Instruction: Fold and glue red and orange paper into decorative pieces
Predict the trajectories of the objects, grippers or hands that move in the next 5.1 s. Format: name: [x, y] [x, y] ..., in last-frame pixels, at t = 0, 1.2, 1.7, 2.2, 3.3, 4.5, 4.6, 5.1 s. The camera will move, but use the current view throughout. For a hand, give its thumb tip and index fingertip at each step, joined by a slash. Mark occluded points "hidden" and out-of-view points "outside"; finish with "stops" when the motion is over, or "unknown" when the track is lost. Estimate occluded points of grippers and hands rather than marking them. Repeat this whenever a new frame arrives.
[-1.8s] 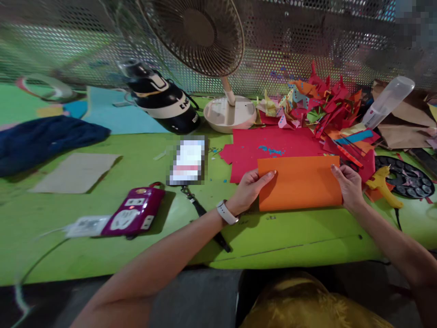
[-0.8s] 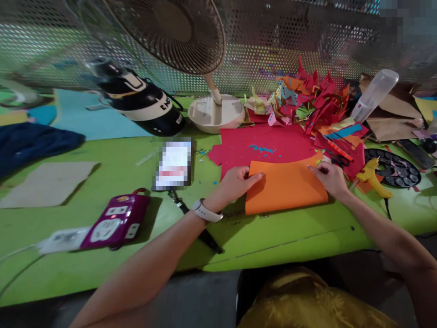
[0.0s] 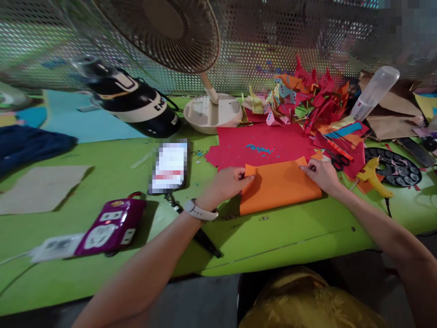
left hand: [254, 178]/[242, 185] [260, 176]/[271, 175] [280, 185]/[274, 176] [291, 199]/[274, 175] [292, 207]/[275, 175] [260, 206]/[251, 183] [268, 203]/[258, 199] [290, 215]/[272, 219]
right hand: [301, 167]/[308, 172] [300, 166]/[299, 164] [288, 170]/[291, 167] [290, 168]/[295, 165] [294, 179]/[294, 175] [301, 177]/[302, 173] [292, 188]/[297, 188] [291, 211]/[305, 206]

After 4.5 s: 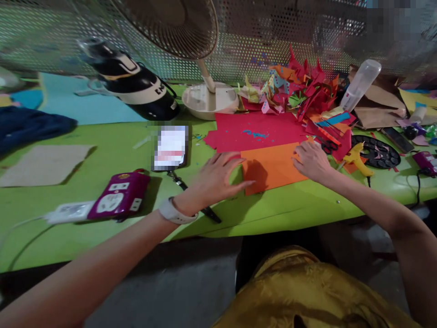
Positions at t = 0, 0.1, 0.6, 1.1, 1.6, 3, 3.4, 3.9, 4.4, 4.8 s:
orange paper sheet: [274, 167] [272, 166] [274, 165] [276, 165] [275, 164] [257, 148] [251, 143] stops
orange and black utility knife: [327, 134] [327, 134] [327, 134] [327, 134] [327, 134] [327, 134] [327, 134] [323, 130] [319, 129] [309, 146]
left hand: [254, 181]/[246, 163] [262, 177]/[253, 177] [282, 189]/[266, 194] [284, 188]/[265, 193] [291, 185]/[273, 195] [271, 188]/[266, 162] [260, 175]/[257, 154] [273, 169]/[267, 149] stops
right hand: [293, 159]/[294, 157] [284, 168]/[289, 169] [283, 189]/[295, 184] [310, 176]/[322, 175] [287, 188]/[302, 182] [264, 172]/[266, 152] [316, 134]/[319, 126] [322, 132]/[321, 131] [322, 132]/[323, 129] [313, 147]/[308, 140]

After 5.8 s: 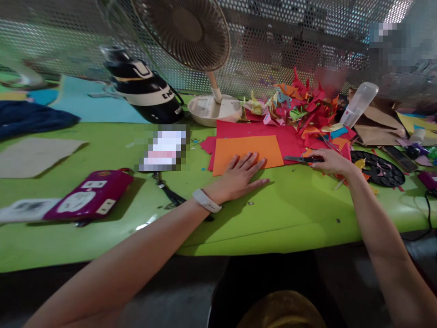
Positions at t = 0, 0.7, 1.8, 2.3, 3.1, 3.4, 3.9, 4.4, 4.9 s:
right hand: [312, 166]/[304, 160] [313, 166]/[304, 160] [313, 166]/[305, 162] [311, 167]/[302, 160] [314, 165]/[306, 159] [313, 165]/[304, 159] [312, 166]/[302, 159] [306, 167]/[297, 160] [304, 169]/[295, 162]

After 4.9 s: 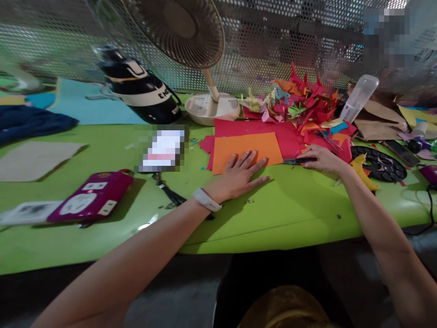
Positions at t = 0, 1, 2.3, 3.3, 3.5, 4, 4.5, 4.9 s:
orange paper sheet: [247, 151] [247, 150] [251, 150] [255, 149] [254, 149] [255, 150] [256, 151] [260, 149]
orange and black utility knife: [300, 161] [294, 164] [296, 161] [296, 159] [292, 161] [290, 163] [286, 165] [291, 162]
left hand: [268, 178]/[267, 158] [268, 179]/[267, 158] [270, 181]/[267, 158] [266, 175]/[261, 154] [263, 177]/[256, 154] unknown
right hand: [304, 165]/[295, 159] [296, 168]/[288, 162] [299, 165]/[290, 158] [296, 163]/[290, 155] [292, 164]/[285, 157] [292, 167]/[285, 161] [289, 168]/[281, 162] [293, 165]/[286, 159]

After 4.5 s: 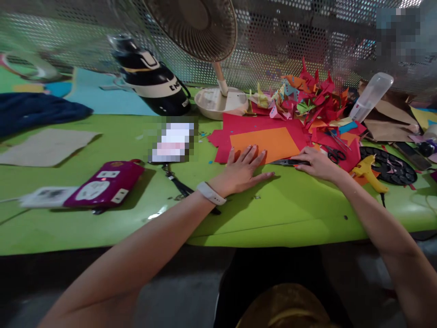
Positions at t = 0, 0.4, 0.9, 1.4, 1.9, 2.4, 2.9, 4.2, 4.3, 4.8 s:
orange and black utility knife: [293, 162] [298, 160] [292, 160] [287, 162] [283, 164] [274, 165] [269, 167] [326, 147] [330, 149] [329, 148]
left hand: [273, 174]/[266, 151] [263, 162]/[261, 147] [257, 162]/[258, 149] [249, 157]/[255, 146] [250, 157]/[256, 147] [250, 157]/[257, 147] [250, 156]/[257, 147] [259, 160]/[258, 149] [258, 160]/[258, 149] [262, 159]/[266, 150]
right hand: [296, 165]/[288, 159] [300, 163]/[293, 157] [294, 164]/[287, 158] [290, 165]/[283, 159] [286, 167]/[279, 161] [282, 169]/[275, 162] [277, 171]/[270, 165] [305, 150]/[298, 143] [303, 148]/[298, 148] [296, 153]/[297, 155]

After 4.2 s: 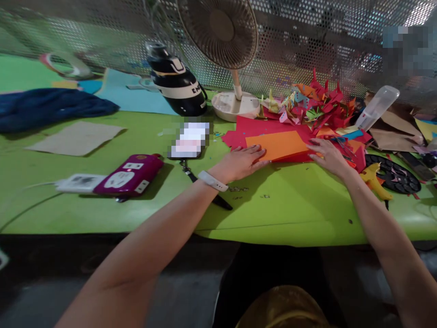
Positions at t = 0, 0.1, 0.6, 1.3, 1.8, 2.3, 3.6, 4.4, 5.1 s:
orange paper sheet: [277, 147] [277, 147] [280, 146] [279, 149] [278, 149] [279, 151] [289, 169] [284, 167] [282, 169]
left hand: [268, 161]/[266, 151] [267, 162]/[266, 152] [270, 161]/[275, 153] [274, 164]/[278, 159] [275, 168]/[280, 163] [276, 172]/[281, 168] [283, 182]/[276, 186] [277, 173]/[270, 179] [274, 173]/[268, 180]
right hand: [311, 154]/[305, 148] [310, 153]/[305, 152] [303, 157]/[304, 159] [297, 163]/[295, 164] [293, 167]/[290, 168] [284, 170]/[283, 170] [309, 175]/[307, 177] [294, 197]/[290, 174] [293, 202]/[289, 176]

